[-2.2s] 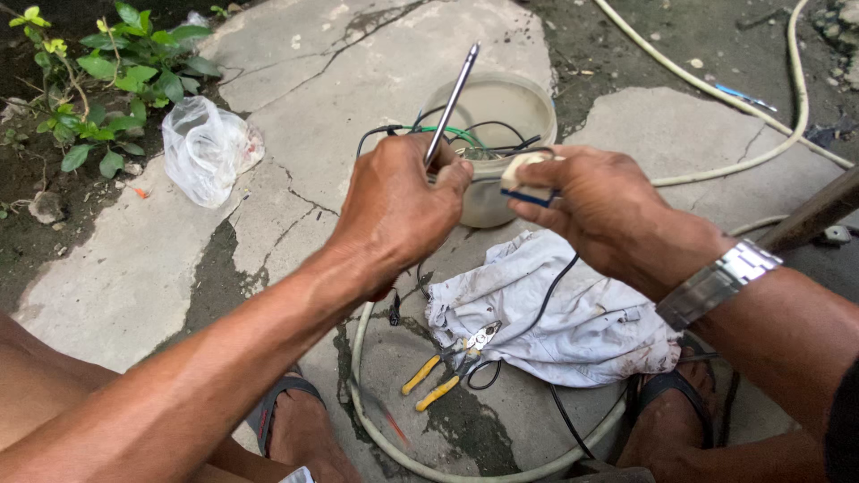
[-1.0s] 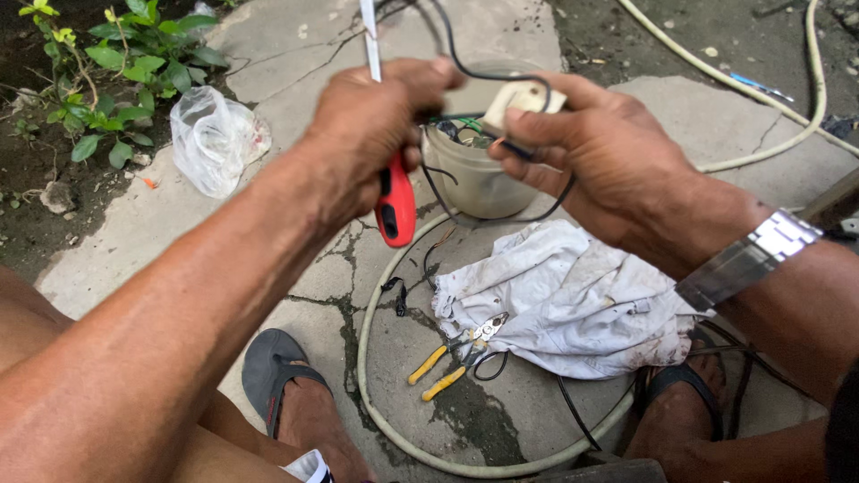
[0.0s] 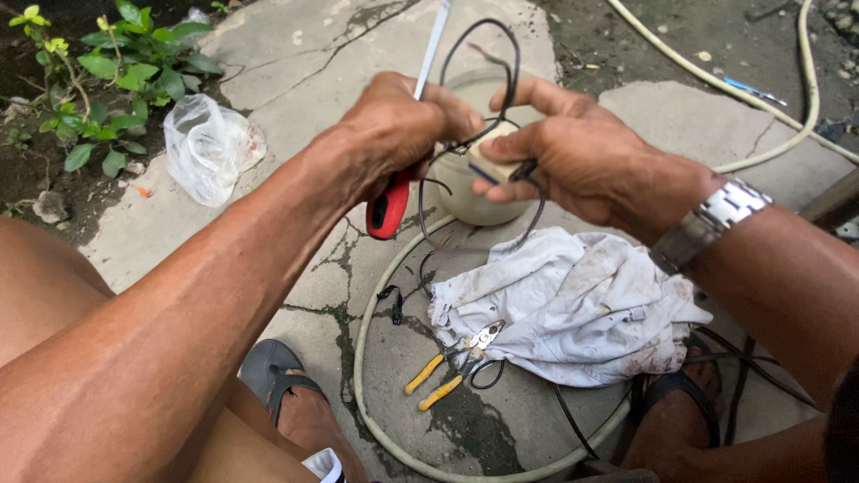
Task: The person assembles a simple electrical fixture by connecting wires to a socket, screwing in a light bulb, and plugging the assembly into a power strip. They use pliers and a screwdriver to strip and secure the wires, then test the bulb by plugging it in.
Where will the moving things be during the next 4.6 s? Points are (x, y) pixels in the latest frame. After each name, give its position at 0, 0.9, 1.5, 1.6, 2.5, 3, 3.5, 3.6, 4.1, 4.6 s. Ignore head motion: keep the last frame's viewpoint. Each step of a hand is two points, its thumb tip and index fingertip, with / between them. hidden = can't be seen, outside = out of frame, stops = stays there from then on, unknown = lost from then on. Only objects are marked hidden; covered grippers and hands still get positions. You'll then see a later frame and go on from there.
red-handled screwdriver: (407, 141) (431, 181) (395, 227) (386, 236) (349, 193) (367, 201) (363, 183) (345, 174) (344, 190) (356, 206)
translucent plastic bucket: (489, 161) (481, 146) (461, 205) (459, 199) (475, 210) stops
cream outlet block with black wire: (498, 152) (524, 61) hidden hidden hidden (501, 238) stops
left hand: (472, 123)/(467, 129) (450, 155)/(446, 175) (433, 207)/(420, 222) (427, 221)/(416, 232) (379, 181)/(381, 194) (408, 194)/(401, 207) (405, 178)/(400, 193) (390, 165)/(385, 182) (368, 179)/(366, 197) (377, 199)/(377, 216)
right hand: (494, 139)/(485, 108) (520, 66)/(527, 23) (488, 178)/(472, 156) (476, 197)/(472, 176) (487, 242)/(514, 225) (478, 172)/(486, 204) (468, 355)/(456, 334) (441, 350)/(430, 314) (421, 349)/(416, 311) (396, 339)/(406, 316)

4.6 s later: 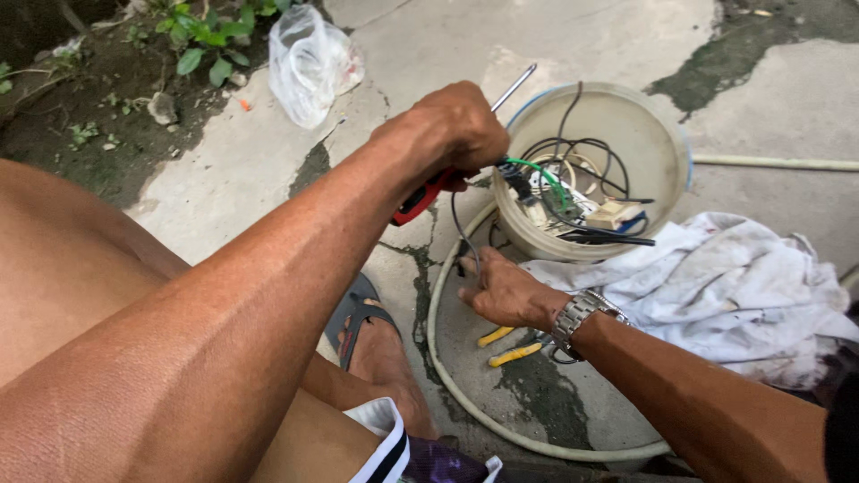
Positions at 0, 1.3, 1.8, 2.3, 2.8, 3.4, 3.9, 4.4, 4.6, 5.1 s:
red-handled screwdriver: (459, 150) (475, 143) (480, 145) (487, 147) (494, 136) (538, 169) (463, 196) (447, 116) (530, 121) (531, 130)
white cloth rag: (711, 295) (753, 280) (840, 151) (816, 164) stops
black bulb socket with wire: hidden hidden (671, 221) (671, 221) (717, 187) (676, 87) (745, 41) outside (634, 76) (585, 93)
left hand: (484, 146)/(479, 165) (524, 129)/(513, 145) (527, 128)/(518, 148) (527, 128)/(523, 144) (516, 131)/(509, 141) (596, 144)/(610, 155) (549, 198)/(526, 228) (497, 85)/(511, 109) (598, 14)/(592, 108) (596, 90)/(587, 127)
right hand: (464, 296)/(476, 274) (800, 212)/(814, 218) (765, 203)/(782, 210) (703, 252)/(718, 262) (795, 184)/(770, 184) (856, 2)/outside outside (807, 60)/(795, 76) (616, 132)/(601, 151) (645, 134)/(636, 137)

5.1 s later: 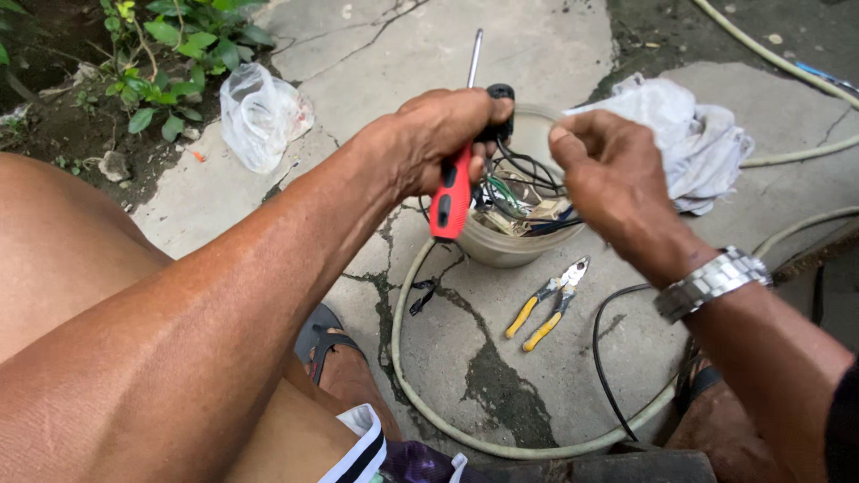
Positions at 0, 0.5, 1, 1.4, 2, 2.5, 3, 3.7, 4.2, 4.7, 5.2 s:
red-handled screwdriver: (462, 145) (454, 148) (407, 144) (396, 184) (433, 182) (451, 174) (449, 177) (371, 142) (401, 179) (447, 147) (480, 197)
yellow-handled pliers: (550, 302) (550, 302) (550, 302) (550, 302) (550, 302) (550, 302) (550, 302) (550, 302) (550, 302) (558, 298) (632, 265)
cream outlet block with black wire: (548, 211) (548, 211) (548, 211) (548, 211) (548, 211) (518, 199) (525, 212) stops
black bulb socket with wire: (499, 110) (513, 135) (517, 169) (520, 192) hidden hidden hidden hidden hidden hidden hidden
left hand: (507, 106)/(507, 137) (501, 118)/(476, 155) (427, 134)/(421, 142) (437, 174)/(427, 188) (457, 170)/(454, 178) (479, 162)/(478, 172) (479, 156)/(481, 171) (401, 138)/(398, 148) (445, 180)/(443, 175) (486, 165)/(478, 162) (488, 213)/(481, 210)
right hand: (552, 136)/(548, 141) (540, 159)/(532, 154) (521, 201)/(537, 214) (548, 133)/(537, 137) (555, 205)/(556, 190) (457, 246)/(489, 267) (500, 217)/(509, 216) (521, 316)/(523, 335) (527, 343)/(540, 364) (526, 344)/(530, 346) (603, 311)/(587, 307)

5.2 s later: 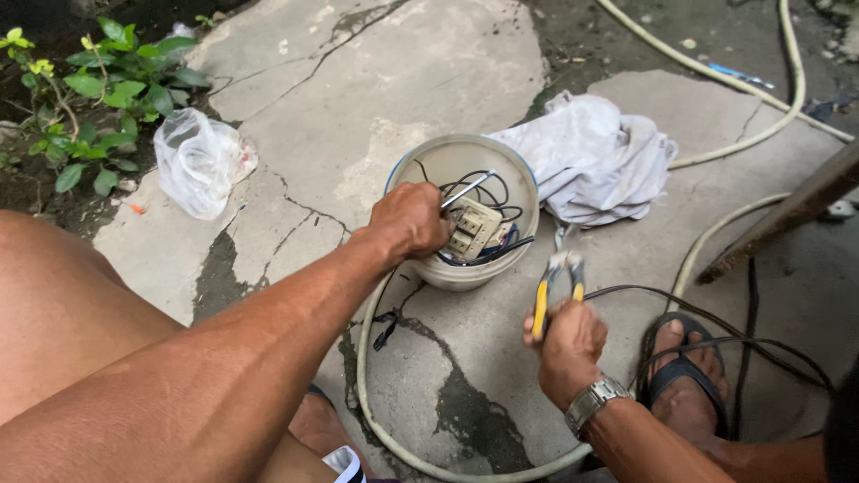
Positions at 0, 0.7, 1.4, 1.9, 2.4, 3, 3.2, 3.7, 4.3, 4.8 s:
red-handled screwdriver: (432, 215) (389, 191) outside outside outside outside outside outside outside outside
yellow-handled pliers: (560, 288) (533, 205) outside outside outside outside outside outside outside outside
left hand: (442, 230)/(435, 228) (407, 204)/(400, 207) outside unknown
right hand: (567, 310)/(552, 307) (572, 172)/(546, 213) outside unknown

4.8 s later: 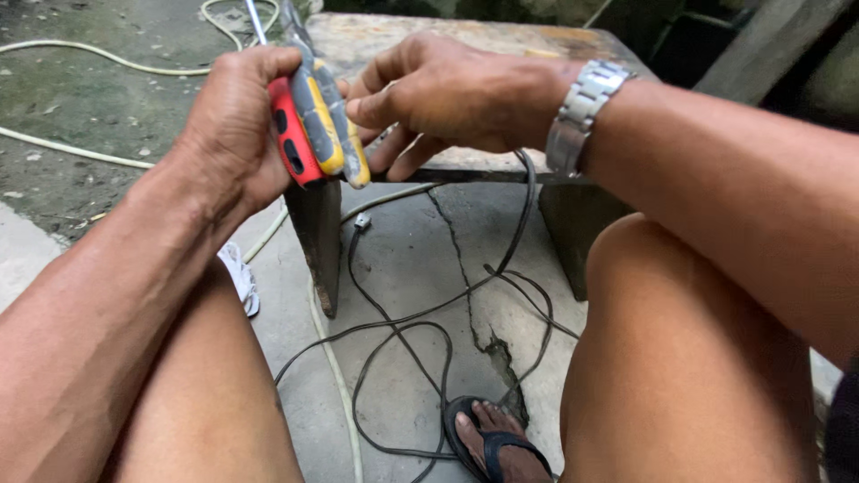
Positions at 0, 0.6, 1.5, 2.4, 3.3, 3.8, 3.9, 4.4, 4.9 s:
red-handled screwdriver: (278, 87) (283, 91) (287, 102) (346, 101) (375, 117) (365, 116) (370, 121) (363, 129) (357, 136)
yellow-handled pliers: (322, 105) (320, 106) (349, 118) (392, 124) (409, 142) (408, 135) (410, 141) (406, 139) (402, 137)
left hand: (300, 50)/(345, 73) (306, 60)/(326, 78) (310, 53)/(338, 70) (387, 64)/(391, 64) (415, 63)/(412, 71) (398, 61)/(412, 74) (405, 65)/(418, 79) unknown
right hand: (349, 108)/(347, 115) (341, 126)/(344, 129) (345, 144)/(363, 151) (373, 106)/(388, 124) (407, 83)/(404, 107) (389, 103)/(398, 117) (383, 100)/(386, 112) (385, 94)/(385, 110) (414, 134)/(406, 123)

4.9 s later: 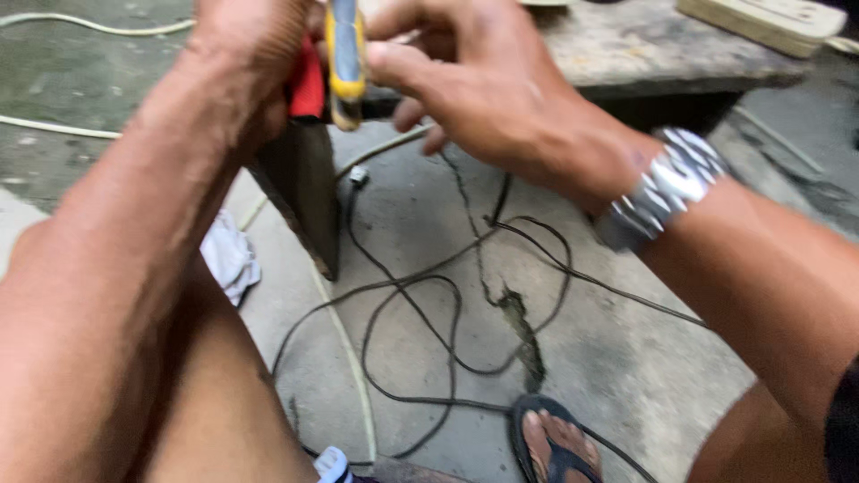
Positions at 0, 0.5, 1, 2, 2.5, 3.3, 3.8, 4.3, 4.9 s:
red-handled screwdriver: (307, 67) outside (340, 5) outside outside stops
yellow-handled pliers: (345, 54) (285, 14) (327, 11) outside stops
cream round lamp holder: outside outside outside outside outside outside outside outside (499, 6)
left hand: outside (333, 24)/(306, 13) (343, 53)/(334, 46) outside outside outside (379, 14)/outside (376, 18)/(356, 1) (380, 16)/outside
right hand: (369, 51)/(363, 40) (532, 13)/(524, 29) (448, 67)/(462, 85) (549, 230)/(538, 217) (525, 234)/(539, 240) outside outside outside outside

